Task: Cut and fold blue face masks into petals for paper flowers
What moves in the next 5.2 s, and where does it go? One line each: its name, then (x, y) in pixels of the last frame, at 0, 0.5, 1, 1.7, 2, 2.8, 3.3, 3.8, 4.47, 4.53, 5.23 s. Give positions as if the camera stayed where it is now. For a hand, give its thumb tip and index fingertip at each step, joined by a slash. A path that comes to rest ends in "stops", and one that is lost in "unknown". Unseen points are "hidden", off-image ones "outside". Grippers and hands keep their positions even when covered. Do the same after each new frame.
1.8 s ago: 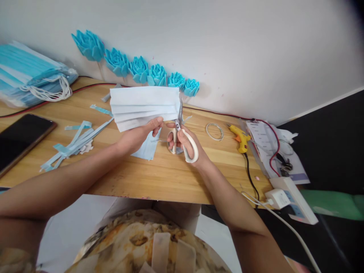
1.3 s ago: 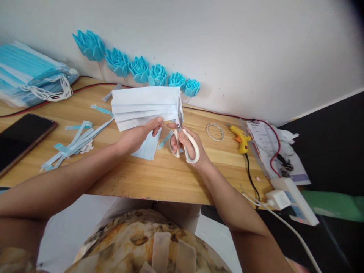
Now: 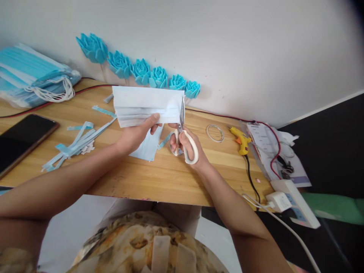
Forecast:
white-handled scissors: (183, 136) (184, 136) (184, 136) (185, 136) (185, 136) (186, 136) (188, 135) (188, 135) (188, 135) (188, 135) (177, 141)
pleated pale blue face mask: (148, 105) (149, 107) (150, 108) (154, 110) (154, 111) (154, 112) (157, 114) (157, 115) (156, 112) (155, 110) (143, 93)
left hand: (159, 113)/(153, 130) (161, 116)/(153, 132) (162, 116)/(154, 133) (163, 120)/(153, 137) (164, 121)/(153, 137) (164, 121)/(154, 137) (167, 125)/(155, 139) (168, 126)/(155, 140) (167, 120)/(158, 137) (165, 117)/(157, 133) (151, 99)/(159, 107)
right hand: (179, 131)/(169, 126) (179, 131)/(170, 126) (177, 132)/(170, 128) (182, 128)/(175, 139) (182, 129)/(177, 139) (179, 129)/(178, 141) (185, 127)/(177, 136) (184, 126)/(181, 138) (183, 127)/(181, 139) (183, 127)/(180, 138) (171, 134)/(163, 137)

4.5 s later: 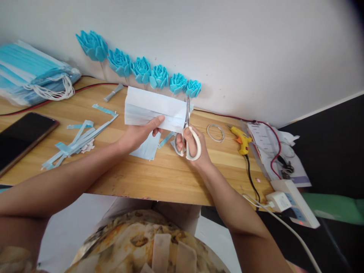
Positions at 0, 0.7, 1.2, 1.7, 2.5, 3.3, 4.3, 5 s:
white-handled scissors: (188, 134) (177, 140) stops
pleated pale blue face mask: (155, 109) (143, 91) (144, 100) (139, 90) (147, 103) (146, 101) (145, 100) (148, 101)
left hand: (165, 116)/(157, 132) (152, 98)/(159, 106) (161, 108)/(156, 112) (156, 101)/(152, 103) (162, 109)/(159, 112) (160, 109)/(158, 108) (159, 107)/(156, 108) (164, 112)/(161, 112)
right hand: (184, 126)/(180, 138) (172, 133)/(163, 136) (172, 136)/(162, 132) (171, 137)/(162, 132) (170, 137)/(161, 133) stops

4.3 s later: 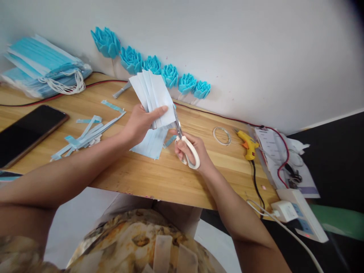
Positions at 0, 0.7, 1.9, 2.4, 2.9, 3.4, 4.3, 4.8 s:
pleated pale blue face mask: (155, 99) (158, 100) (160, 100) (160, 101) (160, 100) (160, 101) (162, 104) (165, 107)
left hand: (169, 107)/(165, 107) (174, 112)/(170, 111) (174, 116)/(171, 113) (175, 116)/(171, 114) (175, 115)/(172, 113) (175, 115)/(171, 114) (174, 116)/(170, 113) (176, 120)/(172, 118)
right hand: (174, 140)/(169, 133) (176, 140)/(168, 133) (175, 140)/(171, 138) (175, 138)/(176, 144) (175, 139)/(176, 144) (173, 139)/(172, 137) (175, 139)/(175, 144) (176, 139)/(173, 138)

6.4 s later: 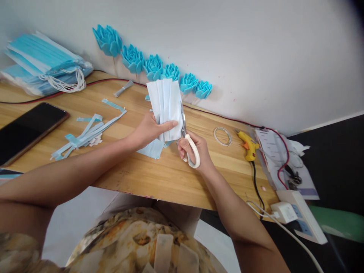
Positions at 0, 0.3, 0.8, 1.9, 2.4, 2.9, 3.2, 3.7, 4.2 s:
pleated pale blue face mask: (167, 108) (164, 108) (164, 114) (167, 118) (167, 118) (167, 117) (167, 117) (162, 116) (167, 125)
left hand: (179, 123)/(175, 117) (174, 109)/(173, 111) (176, 115)/(171, 114) (175, 116)/(172, 117) (176, 116)/(172, 116) (176, 116)/(172, 117) (175, 116)/(172, 118) (174, 108)/(168, 110) (177, 117)/(172, 118)
right hand: (177, 137)/(180, 144) (176, 138)/(179, 145) (176, 141)/(177, 144) (177, 139)/(177, 142) (176, 139)/(176, 142) (176, 139)/(180, 146) (176, 139)/(179, 146) (174, 141)/(174, 140) (176, 141)/(174, 138)

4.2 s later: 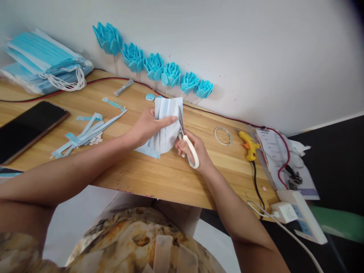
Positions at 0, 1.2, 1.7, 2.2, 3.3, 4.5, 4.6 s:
pleated pale blue face mask: (168, 124) (168, 125) (168, 125) (165, 124) (167, 131) stops
right hand: (176, 140)/(174, 138) (177, 138)/(180, 146) (176, 137)/(179, 144) (174, 141)/(175, 141) (177, 138)/(176, 143) (173, 141)/(174, 141) (174, 141)/(173, 138)

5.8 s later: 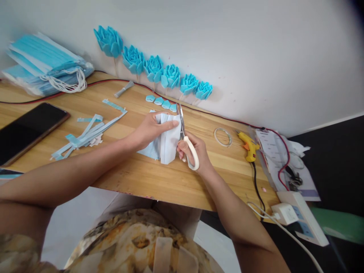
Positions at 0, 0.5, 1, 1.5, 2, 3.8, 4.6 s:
white-handled scissors: (186, 141) (185, 141) (186, 141) (187, 140) (185, 140) (224, 128) (220, 130)
pleated pale blue face mask: (168, 137) (168, 138) (168, 139) (169, 138) (171, 135) (209, 126) (204, 128)
thin trimmed mask edge strip: hidden hidden hidden hidden hidden (101, 111) (127, 100)
left hand: (180, 123)/(175, 124) (180, 123)/(172, 126) (180, 126)/(173, 129) (179, 124)/(172, 127) (182, 122)/(175, 124) (102, 112)/(89, 110) (112, 108)/(116, 96)
right hand: (174, 141)/(175, 143) (173, 142)/(178, 144) (177, 140)/(178, 142) (176, 141)/(175, 139) (171, 148)/(173, 127) (220, 120)/(208, 119) (214, 126)/(209, 122)

